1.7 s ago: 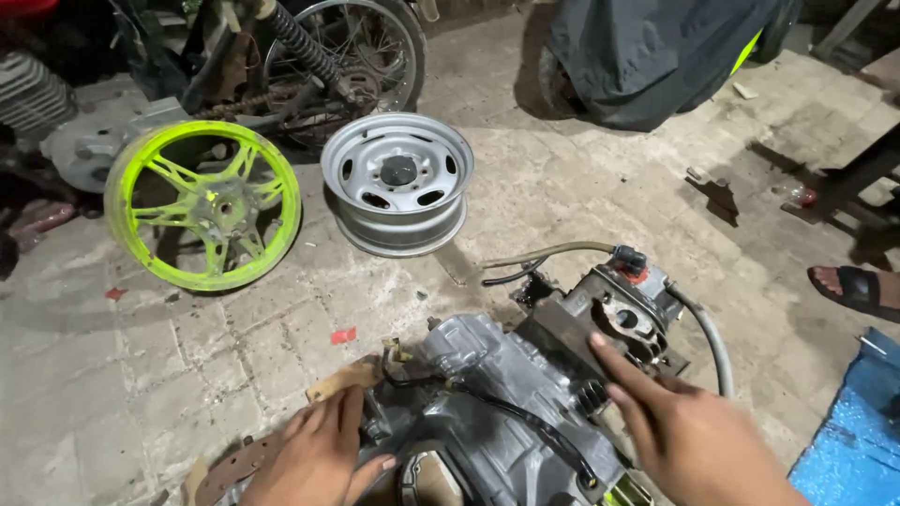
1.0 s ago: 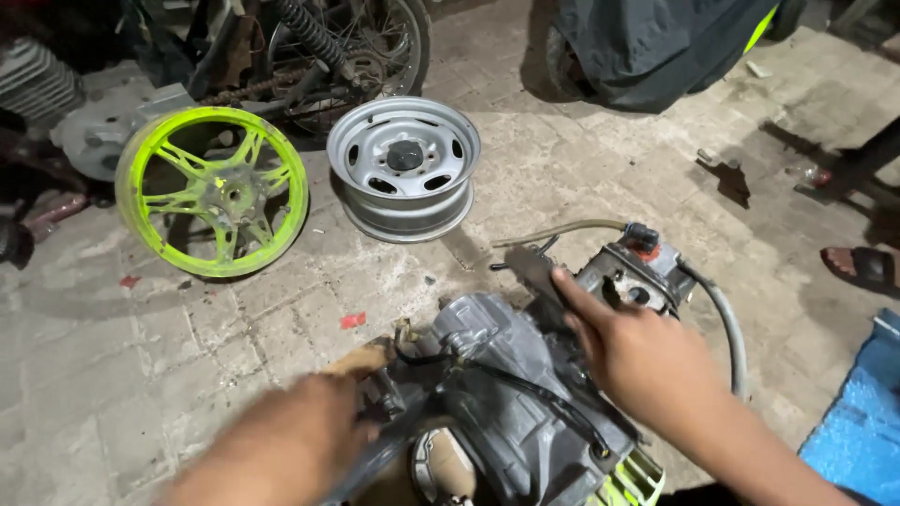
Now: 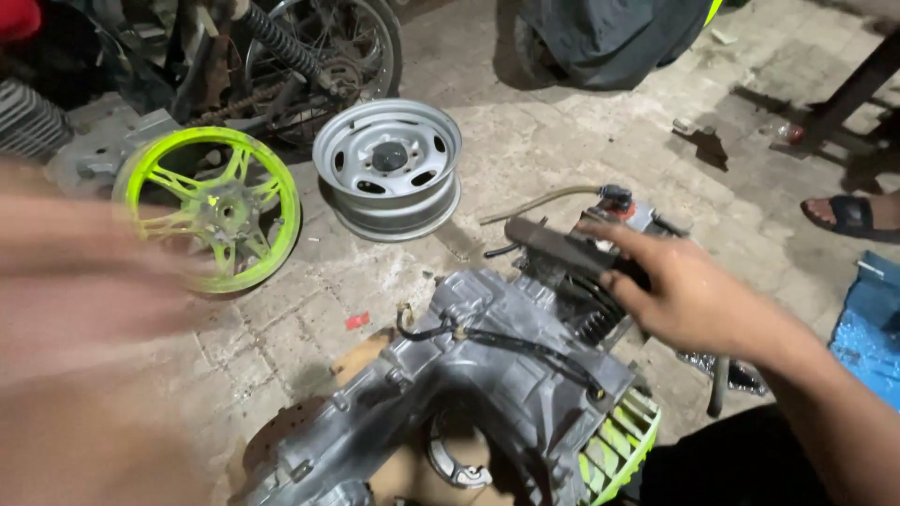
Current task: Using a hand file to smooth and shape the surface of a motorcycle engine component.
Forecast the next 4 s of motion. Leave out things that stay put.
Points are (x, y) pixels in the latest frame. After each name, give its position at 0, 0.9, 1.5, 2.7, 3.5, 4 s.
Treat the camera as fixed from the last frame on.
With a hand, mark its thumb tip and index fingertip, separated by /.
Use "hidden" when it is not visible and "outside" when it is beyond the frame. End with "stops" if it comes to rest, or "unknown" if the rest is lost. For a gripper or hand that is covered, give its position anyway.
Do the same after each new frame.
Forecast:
wire brush with dark wooden handle: (565, 250) (520, 256) (520, 285) (527, 269) (532, 226) (532, 235)
left hand: (356, 360)/(332, 249) (533, 295)/(495, 249) (530, 319)/(498, 272) (548, 303)/(517, 258) (545, 266)/(519, 217) (549, 275)/(520, 230)
right hand: (615, 279)/(582, 232) (696, 230)/(679, 189) (608, 209)/(606, 188) (609, 209)/(607, 201) stops

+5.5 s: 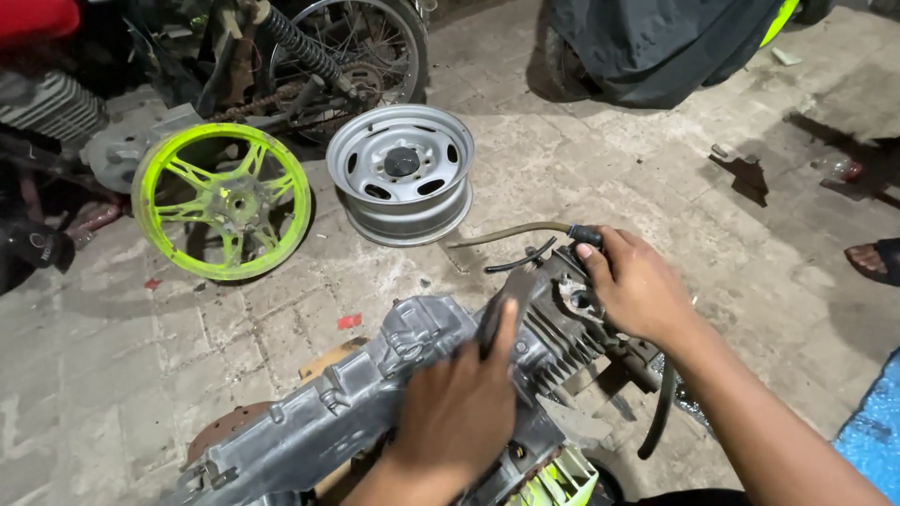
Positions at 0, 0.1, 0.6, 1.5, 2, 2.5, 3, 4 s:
wire brush with dark wooden handle: (502, 315) (520, 289) (480, 323) (487, 291) (490, 276) (501, 347) (496, 291) (492, 313)
left hand: (506, 367)/(507, 295) (520, 331)/(521, 273) (489, 372)/(477, 306) (498, 336)/(487, 284) (499, 326)/(486, 293) (490, 426)/(500, 333) (495, 340)/(490, 279) (489, 375)/(492, 302)

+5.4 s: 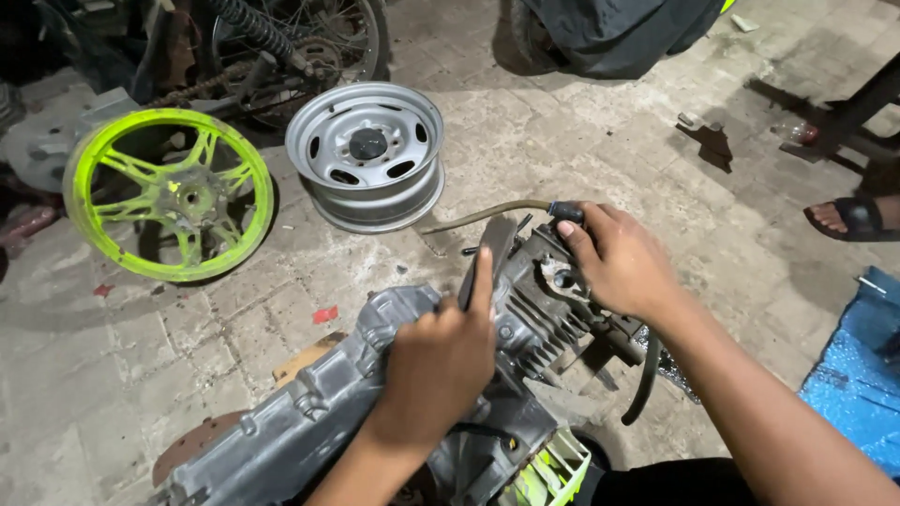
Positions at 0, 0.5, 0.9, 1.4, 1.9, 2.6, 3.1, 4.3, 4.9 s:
wire brush with dark wooden handle: (487, 263) (480, 289) (482, 315) (493, 269) (473, 248) (467, 263) (452, 328) (499, 324) (505, 323)
left hand: (483, 310)/(482, 252) (485, 339)/(473, 272) (488, 368)/(482, 296) (491, 322)/(486, 257) (484, 296)/(467, 251) (474, 310)/(458, 265) (448, 393)/(449, 319) (490, 381)/(499, 314) (496, 373)/(507, 314)

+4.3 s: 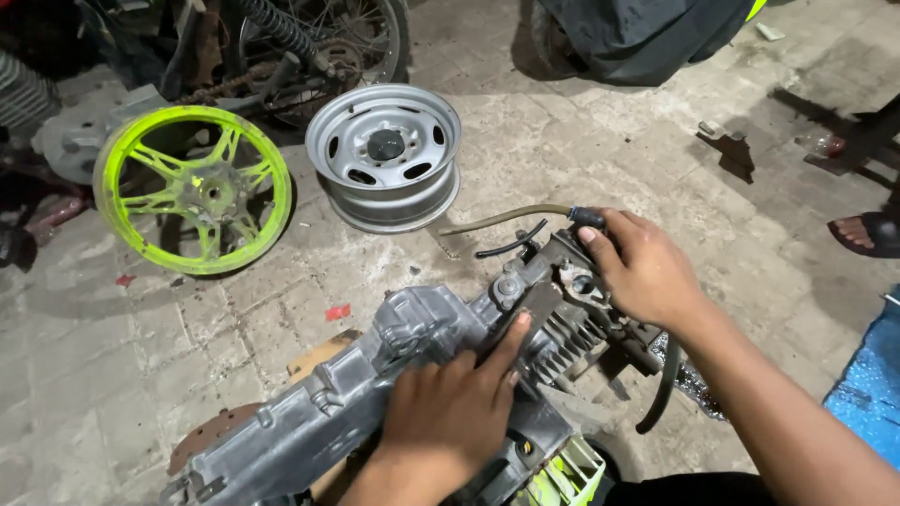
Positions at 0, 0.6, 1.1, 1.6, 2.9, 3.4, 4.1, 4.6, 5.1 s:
wire brush with dark wooden handle: (517, 323) (524, 323) (538, 310) (491, 351) (469, 344) (411, 398) (447, 416) (462, 444) (472, 477)
left hand: (508, 380)/(518, 314) (515, 372)/(526, 314) (523, 361)/(537, 306) (476, 389)/(498, 339) (450, 400)/(467, 342) (382, 461)/(411, 395) (414, 465)/(446, 406) outside/(453, 438) outside/(458, 461)

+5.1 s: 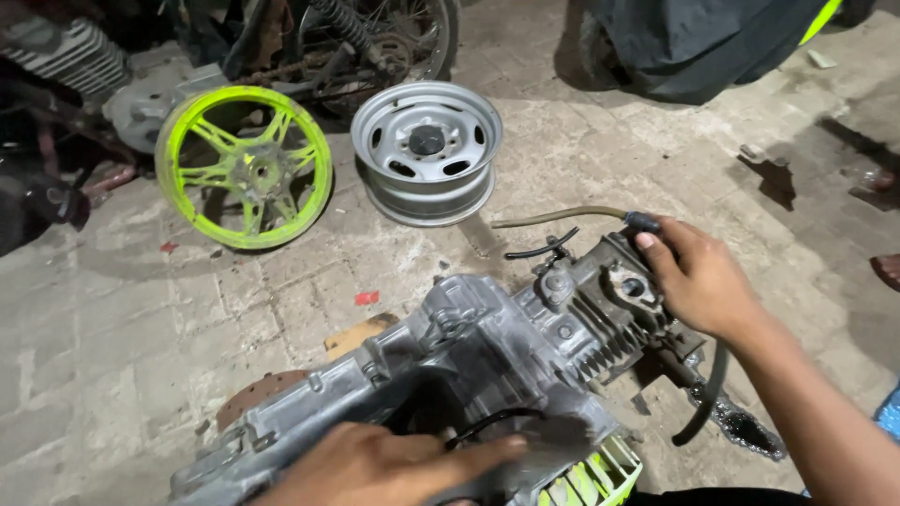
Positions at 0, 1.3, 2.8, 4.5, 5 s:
wire brush with dark wooden handle: (523, 455) (713, 352) (650, 423) (642, 394) (629, 416)
right hand: (646, 239)/(640, 240) (729, 373)/(698, 304) (663, 420)/(647, 397) (642, 391)/(653, 379) (626, 421)/(630, 394)

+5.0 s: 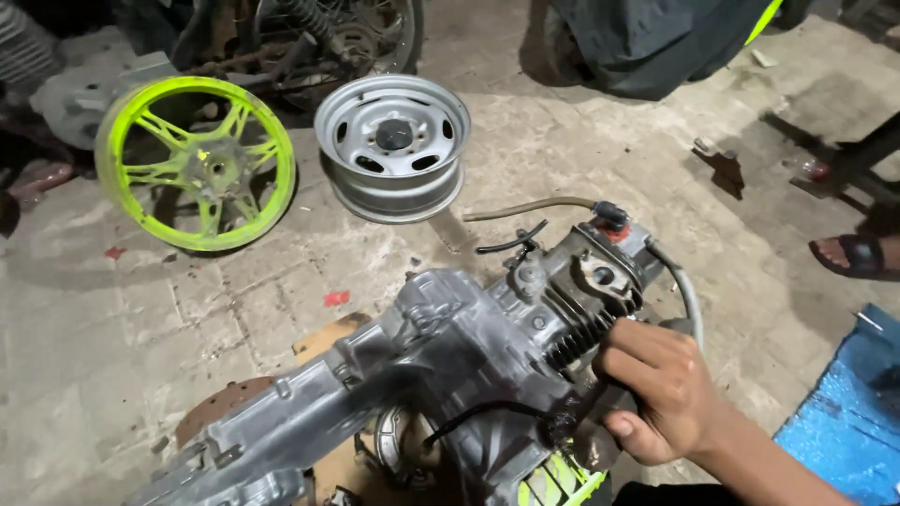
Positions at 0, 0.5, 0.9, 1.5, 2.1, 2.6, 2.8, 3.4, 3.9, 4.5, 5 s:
wire brush with dark wooden handle: (607, 408) (621, 334) (599, 281) (559, 262) (573, 269) (548, 269) (565, 285) (545, 280) (556, 274) (544, 272) (555, 273)
right hand: (605, 413)/(606, 386) (640, 322)/(610, 344) (615, 328)/(620, 279) (570, 303)/(563, 259) (582, 315)/(571, 267) (568, 311)/(554, 265) (582, 329)/(565, 285) (571, 319)/(547, 276) (578, 316)/(557, 276) (564, 311)/(547, 269) (575, 315)/(556, 271)

